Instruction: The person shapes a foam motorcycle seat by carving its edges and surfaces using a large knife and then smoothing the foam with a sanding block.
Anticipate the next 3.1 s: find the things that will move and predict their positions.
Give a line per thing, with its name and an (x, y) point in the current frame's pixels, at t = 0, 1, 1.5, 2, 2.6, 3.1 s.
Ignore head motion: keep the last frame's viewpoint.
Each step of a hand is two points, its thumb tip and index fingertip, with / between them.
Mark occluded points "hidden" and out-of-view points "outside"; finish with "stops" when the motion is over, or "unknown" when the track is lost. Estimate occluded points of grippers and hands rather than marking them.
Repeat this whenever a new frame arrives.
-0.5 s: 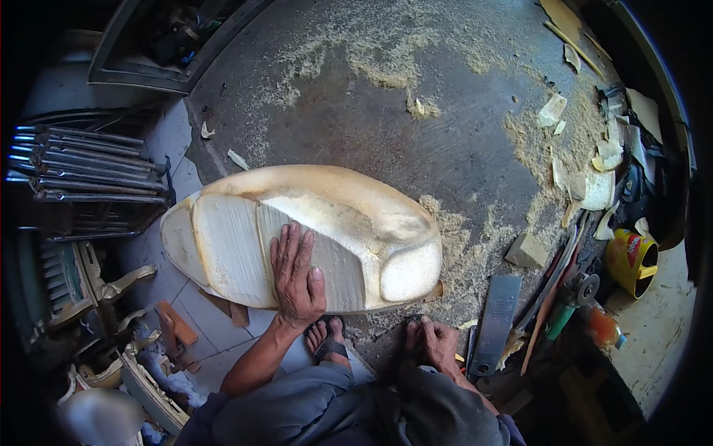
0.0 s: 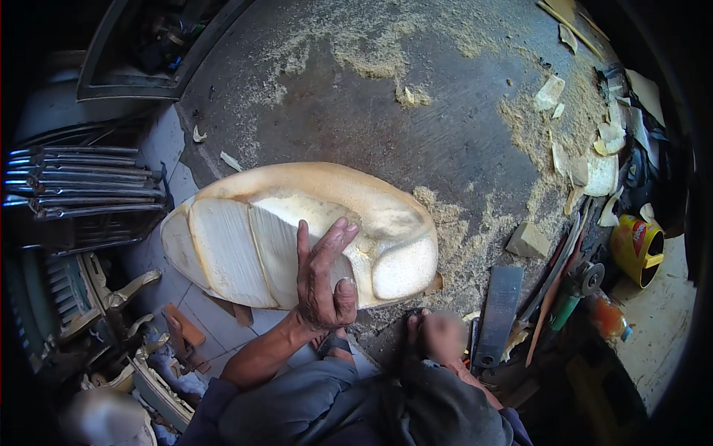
foam motorcycle seat: (301, 234) (301, 234) (301, 234) (306, 222) (339, 212) (391, 206)
long narrow carving knife: (550, 273) (550, 273) (550, 273) (548, 283) (537, 280) (550, 287)
left hand: (351, 279)/(341, 231) (375, 292)/(381, 253) (191, 254)/(175, 246) (192, 261)/(205, 250) (234, 300)/(254, 284) (309, 325)/(326, 323)
right hand: (427, 313)/(424, 328) (425, 312)/(423, 328) (475, 316)/(499, 300) (422, 308)/(442, 297) (458, 304)/(478, 290) (434, 305)/(459, 289)

